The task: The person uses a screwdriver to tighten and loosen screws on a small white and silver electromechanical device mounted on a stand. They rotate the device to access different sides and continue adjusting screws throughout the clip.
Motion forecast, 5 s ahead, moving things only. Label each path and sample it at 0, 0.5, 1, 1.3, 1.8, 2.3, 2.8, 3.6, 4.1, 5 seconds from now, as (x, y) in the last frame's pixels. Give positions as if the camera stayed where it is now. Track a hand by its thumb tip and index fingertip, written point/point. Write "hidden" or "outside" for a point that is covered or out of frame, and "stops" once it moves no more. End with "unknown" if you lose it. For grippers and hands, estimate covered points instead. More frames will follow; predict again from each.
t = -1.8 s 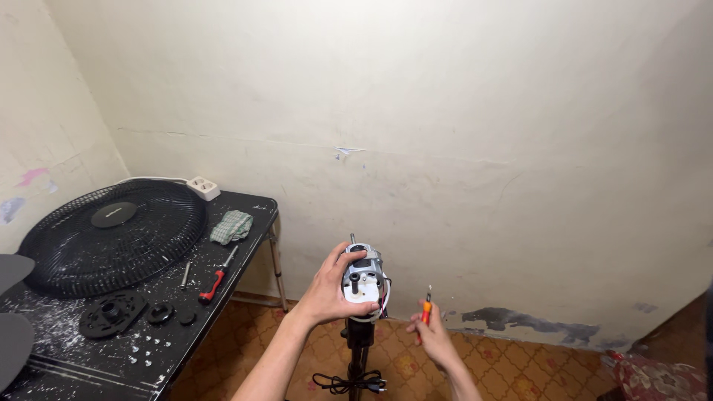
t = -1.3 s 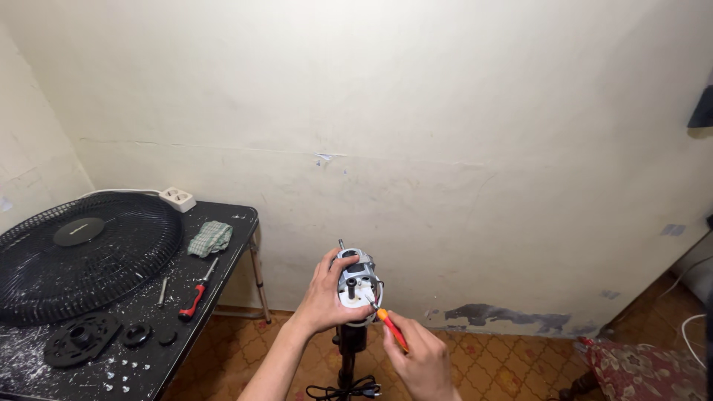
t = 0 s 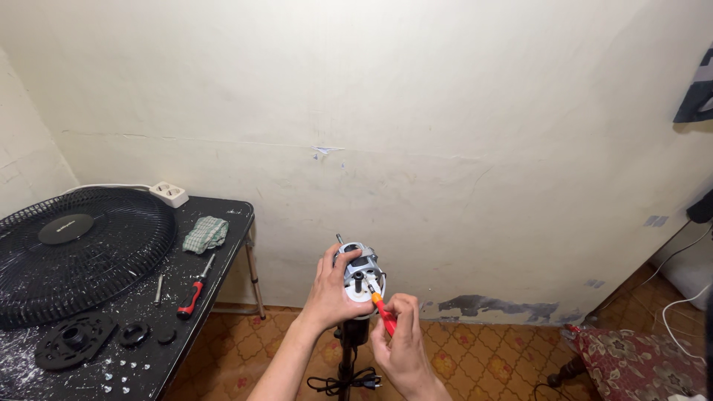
right hand: (380, 323)/(390, 303) (378, 320)/(383, 307) (390, 318)/(406, 304) (383, 330)/(392, 308) (378, 327)/(387, 294) (381, 334)/(387, 310) (386, 325)/(392, 306) (388, 328)/(387, 302) (374, 326)/(386, 312) (382, 310)/(385, 292)

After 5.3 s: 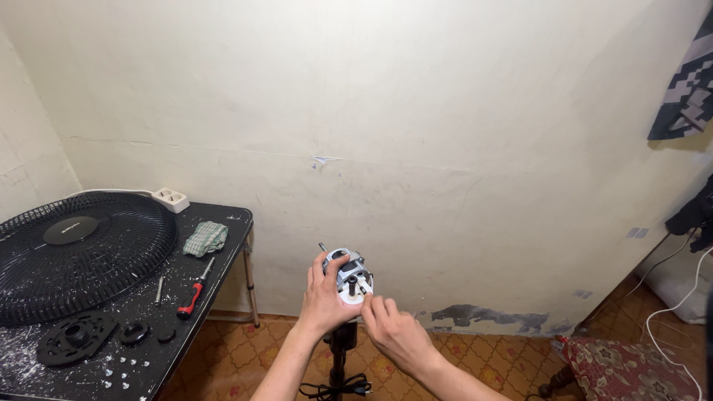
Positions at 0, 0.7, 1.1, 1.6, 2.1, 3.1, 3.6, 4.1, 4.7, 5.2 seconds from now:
small orange and red screwdriver: (367, 294) (375, 295) (374, 295) (371, 295) (378, 297) (376, 300) (397, 280) (375, 255) (391, 251) (372, 269)
left hand: (368, 298)/(345, 256) (368, 302)/(342, 257) (371, 302)/(344, 257) (370, 306)/(344, 260) (371, 302)/(344, 257) (368, 303)/(342, 257) (372, 316)/(349, 254) (369, 332)/(319, 270) (361, 321)/(346, 290) (340, 333)/(322, 293)
right hand: (384, 320)/(374, 294) (385, 311)/(374, 286) (379, 307)/(385, 289) (384, 316)/(377, 293) (376, 296)/(381, 300) (375, 297)/(377, 289) (373, 294)/(388, 278) (357, 292)/(354, 251) (357, 276)/(378, 252) (332, 285)/(367, 268)

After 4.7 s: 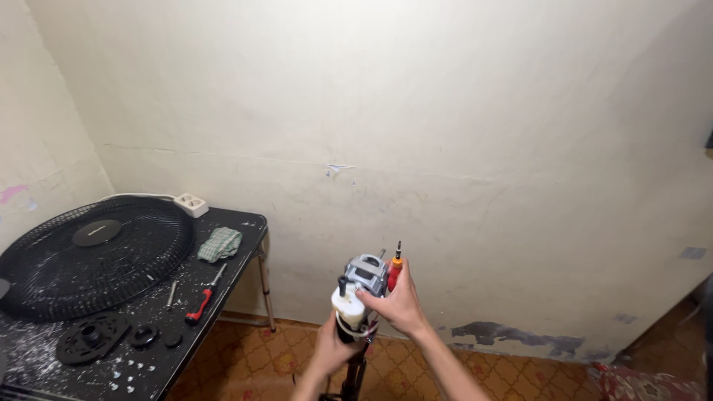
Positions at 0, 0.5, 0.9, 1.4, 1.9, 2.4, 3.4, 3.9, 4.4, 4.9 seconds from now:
small orange and red screwdriver: (396, 270) (375, 287) (346, 290) (358, 304) (279, 358) (156, 372) outside stops
long red and black screwdriver: (206, 296) (206, 296) (206, 296) (206, 296) (206, 296) (206, 296) (206, 296) (206, 296) (202, 318) (244, 348)
white and silver fan motor on a stand: (361, 287) (342, 297) (312, 302) (304, 314) (304, 314) (304, 320) (309, 316) (318, 315) (311, 310) (312, 306)
left hand: (366, 339)/(352, 305) (344, 350)/(329, 306) (306, 357)/(289, 314) (280, 360)/(261, 333) (280, 387)/(278, 366) (163, 396)/(158, 391) (181, 338)/(169, 335) (206, 310)/(189, 309) (186, 337)/(186, 324) (221, 370)/(224, 360)
right hand: (359, 294)/(383, 268) (333, 302)/(372, 285) (305, 307)/(343, 281) (347, 303)/(347, 299) (271, 372)/(257, 350) (297, 333)/(313, 285) (306, 320)/(316, 287) (316, 324)/(329, 289) (311, 312)/(326, 280) (310, 309)/(325, 279)

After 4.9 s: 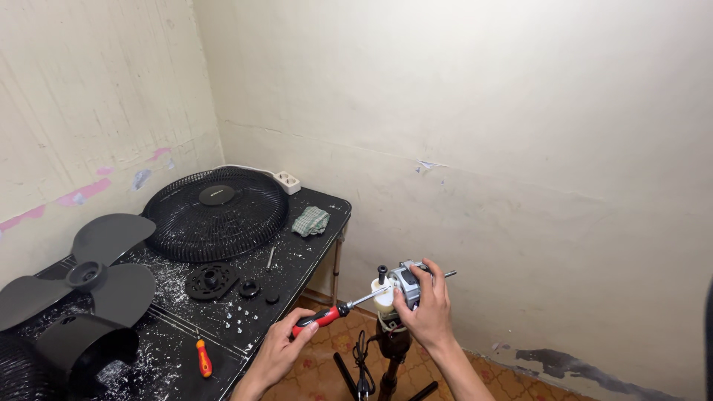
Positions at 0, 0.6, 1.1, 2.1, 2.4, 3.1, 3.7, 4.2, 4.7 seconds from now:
long red and black screwdriver: (334, 313) (341, 315) (343, 315) (342, 312) (343, 309) (353, 308) (359, 296) (361, 297) (348, 301)
white and silver fan motor on a stand: (400, 288) (400, 290) (400, 289) (403, 290) (404, 288) (410, 290) (417, 286) stops
left hand: (316, 326)/(316, 319) (323, 330)/(325, 321) (324, 332)/(326, 324) (323, 327)/(325, 320) (324, 323)/(325, 320) (347, 319)/(349, 303) (344, 306)/(351, 282) (353, 307)/(347, 287) (349, 307)/(338, 279)
right hand: (397, 291)/(414, 267) (397, 292)/(414, 269) (397, 292)/(415, 268) (399, 293)/(417, 270) (401, 292)/(418, 268) (405, 292)/(420, 266) (414, 293)/(417, 269) (405, 299)/(413, 277) (367, 307)/(360, 279)

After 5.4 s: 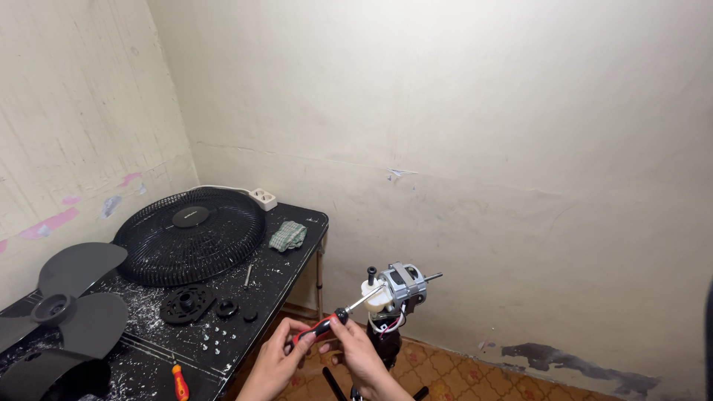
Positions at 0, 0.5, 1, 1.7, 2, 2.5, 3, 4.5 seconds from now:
long red and black screwdriver: (333, 320) (376, 350) (431, 331) (445, 314) (451, 331) (462, 353) (444, 357) (424, 336)
white and silver fan motor on a stand: (393, 288) (368, 300) (384, 308) (397, 306) (398, 304) (402, 306) (395, 294) (395, 281)
left hand: (311, 338)/(308, 334) (339, 349)/(335, 309) (365, 357)/(382, 337) (400, 356)/(383, 322) (403, 351)/(393, 318) (414, 349)/(398, 322) (400, 341)/(363, 257) (404, 315)/(398, 266)
right hand: (337, 320)/(327, 329) (375, 362)/(368, 354) (422, 325)/(412, 328) (440, 310)/(439, 318) (442, 331)/(443, 334) (462, 361)/(457, 358) (447, 378)/(452, 345) (435, 356)/(425, 334)

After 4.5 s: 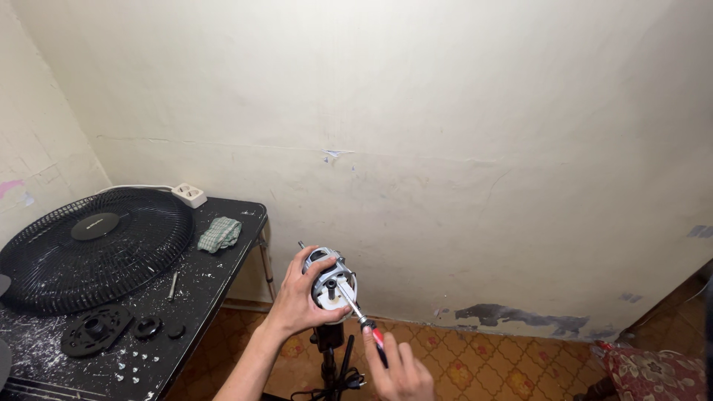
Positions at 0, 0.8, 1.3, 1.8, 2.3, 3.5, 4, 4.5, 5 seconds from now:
long red and black screwdriver: (370, 329) (376, 312) (389, 308) (389, 306) (380, 330) (401, 320) (406, 313) stops
white and silver fan motor on a stand: (329, 280) (322, 276) (325, 278) (324, 279) (326, 279) (338, 279) (341, 279) stops
left hand: (346, 311)/(335, 260) (346, 302)/(322, 256) (352, 302)/(325, 261) (352, 300)/(323, 263) (345, 312)/(329, 263) (365, 300)/(345, 265) (368, 299)/(348, 266) stops
right hand: (382, 347)/(369, 327) (400, 340)/(393, 306) (391, 322)/(401, 308) (416, 322)/(400, 296) (393, 345)/(383, 347) (414, 317)/(399, 325) (415, 312)/(403, 318) (417, 315)/(403, 308) (420, 319)/(407, 315)

